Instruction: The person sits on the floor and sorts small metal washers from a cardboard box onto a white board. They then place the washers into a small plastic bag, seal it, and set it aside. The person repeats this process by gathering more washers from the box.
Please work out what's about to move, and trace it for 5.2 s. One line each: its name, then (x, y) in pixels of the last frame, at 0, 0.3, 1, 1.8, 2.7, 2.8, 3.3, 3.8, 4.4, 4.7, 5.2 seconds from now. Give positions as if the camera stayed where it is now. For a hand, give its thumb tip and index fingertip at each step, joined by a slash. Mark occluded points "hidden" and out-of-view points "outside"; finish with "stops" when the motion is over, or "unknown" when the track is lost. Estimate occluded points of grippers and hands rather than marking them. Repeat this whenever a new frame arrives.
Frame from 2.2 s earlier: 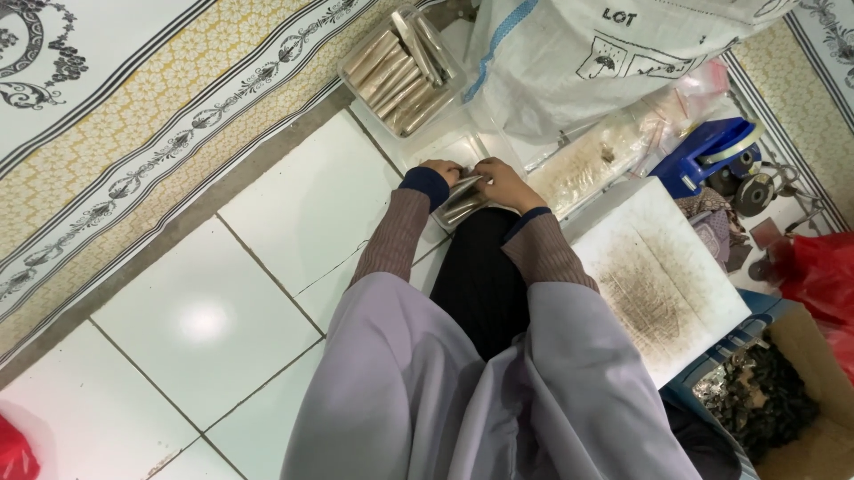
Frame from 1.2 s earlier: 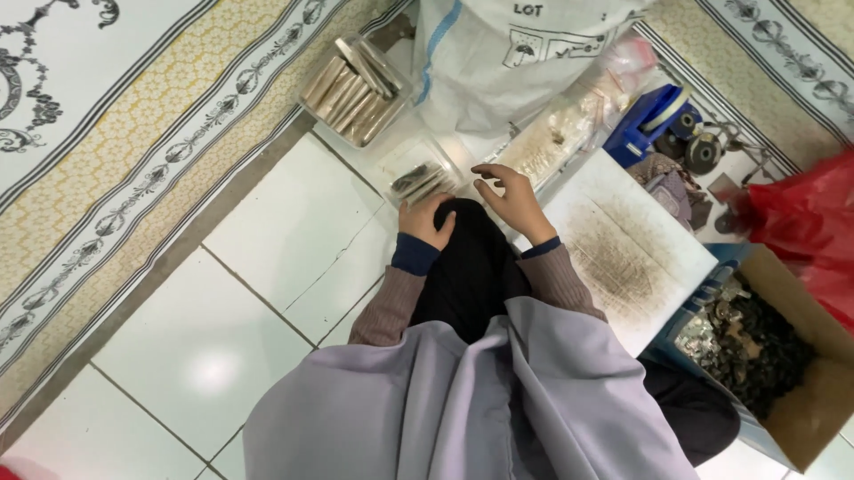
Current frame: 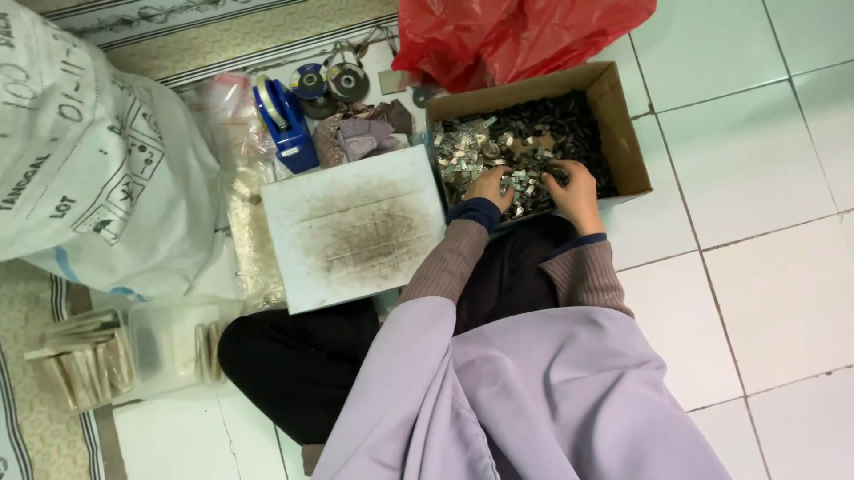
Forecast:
small black washer: hidden hidden hidden (477, 170) (361, 231) (361, 230) (358, 221) stops
small gray washer: hidden hidden hidden (557, 143) (377, 230) (374, 221) stops
small black washer: hidden hidden hidden hidden hidden hidden hidden hidden (496, 158) (416, 221) (358, 243)
small gray washer: hidden hidden hidden hidden hidden hidden hidden hidden (521, 147) (466, 185) (387, 228)
left hand: (511, 184)/(511, 168) (515, 160)/(513, 147) (504, 155)/(505, 138) (486, 170)/(477, 153) (380, 241)/(351, 215) (392, 233)/(363, 201) (514, 158)/(516, 147) (516, 159)/(520, 152) (503, 154)/(503, 146) (426, 222)/(410, 213) (368, 244)/(339, 230)
right hand: (543, 170)/(551, 161) (548, 154)/(553, 145) (529, 152)/(537, 146) (554, 142)/(554, 131) (389, 234)/(381, 206) (411, 212)/(404, 191) (544, 153)/(543, 145) (538, 158)/(537, 156) (520, 145)/(524, 136) (450, 187)/(455, 173) (387, 231)/(389, 222)

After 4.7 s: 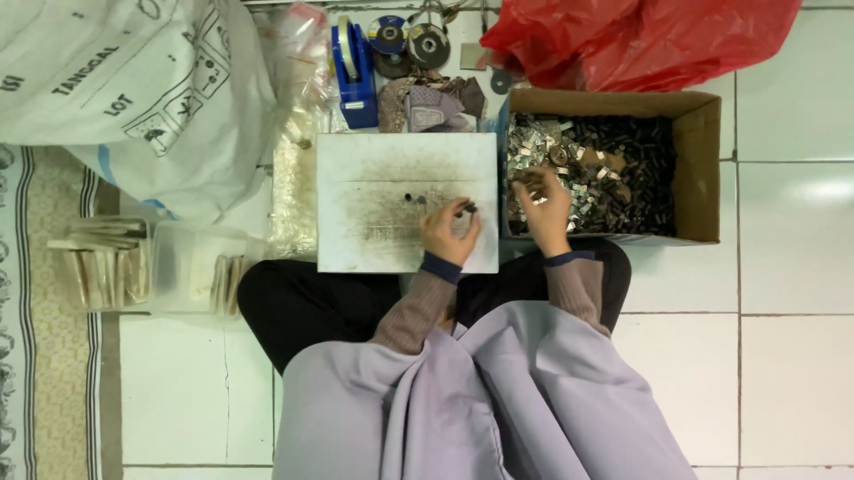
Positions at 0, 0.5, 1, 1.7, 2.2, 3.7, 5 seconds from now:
small black washer: (470, 208) (404, 215) (406, 205) stops
small gray washer: (531, 185) (438, 207) stops
small dark washer: hidden hidden hidden hidden (576, 174) (415, 215) (415, 215)
small black washer: hidden hidden hidden hidden (620, 168) (446, 200) (446, 200)
left hand: (479, 213)/(467, 199) (413, 218)/(390, 196) (580, 198)/(572, 182) (573, 173)/(579, 168) (591, 170)/(594, 161) (584, 184)/(591, 170) (479, 213)/(476, 204)
right hand: (515, 183)/(524, 171) (437, 211)/(442, 202) (631, 176)/(634, 165) (612, 185)/(618, 179) (618, 166)/(624, 159) (611, 184)/(617, 175) (507, 188)/(514, 172)

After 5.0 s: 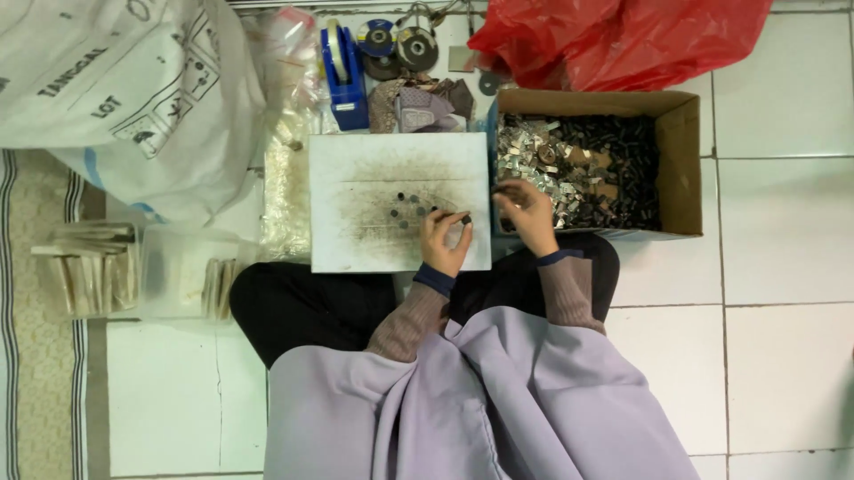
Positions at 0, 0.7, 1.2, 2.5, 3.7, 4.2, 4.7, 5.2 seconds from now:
small dark washer: (466, 220) (408, 231) (416, 217) stops
small black washer: (499, 197) (428, 199) (428, 192) stops
small gray washer: hidden hidden hidden hidden (526, 187) (419, 235) (427, 223) (427, 223)
small black washer: hidden hidden hidden hidden (637, 154) (440, 227) stops
left hand: (467, 221)/(463, 213) (416, 233)/(401, 230) (531, 226)/(527, 217) (564, 176)/(564, 170) (537, 179)/(539, 171) (422, 236)/(420, 228) (522, 188)/(521, 177) (567, 145)/(576, 131)
right hand: (493, 196)/(499, 181) (424, 206)/(422, 191) (572, 167)/(580, 148) (611, 172)/(617, 162) (626, 150)/(635, 141) (438, 230)/(440, 218) (601, 169)/(611, 160) (607, 176)/(605, 160)

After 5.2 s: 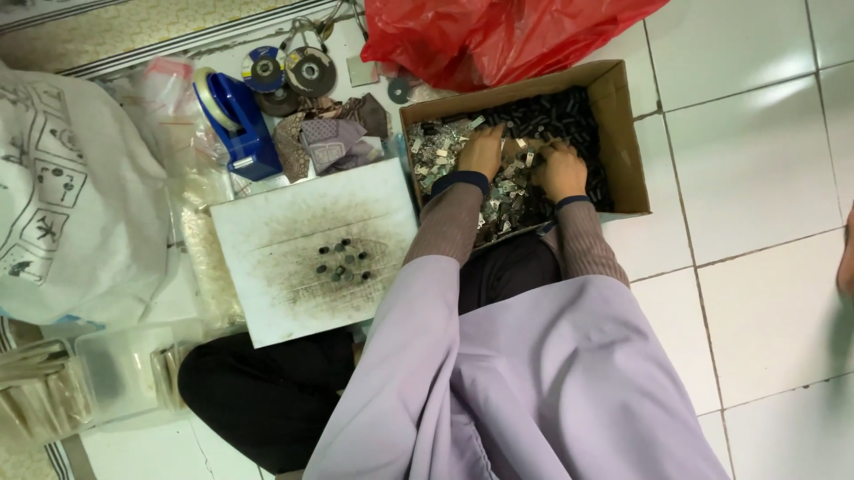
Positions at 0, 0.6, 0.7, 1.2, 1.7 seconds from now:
small dark washer: hidden (502, 139) (501, 140) (428, 264) (318, 267)
small dark washer: hidden (545, 152) (548, 154) (432, 243) (361, 249)
left hand: (495, 143)/(502, 125) (504, 139)/(503, 127) (507, 140)/(504, 127) (442, 264)/(429, 259) (324, 266)/(314, 259)
right hand: (543, 168)/(539, 151) (541, 161)/(549, 146) (546, 157)/(551, 145) (424, 248)/(427, 236) (360, 257)/(359, 251)

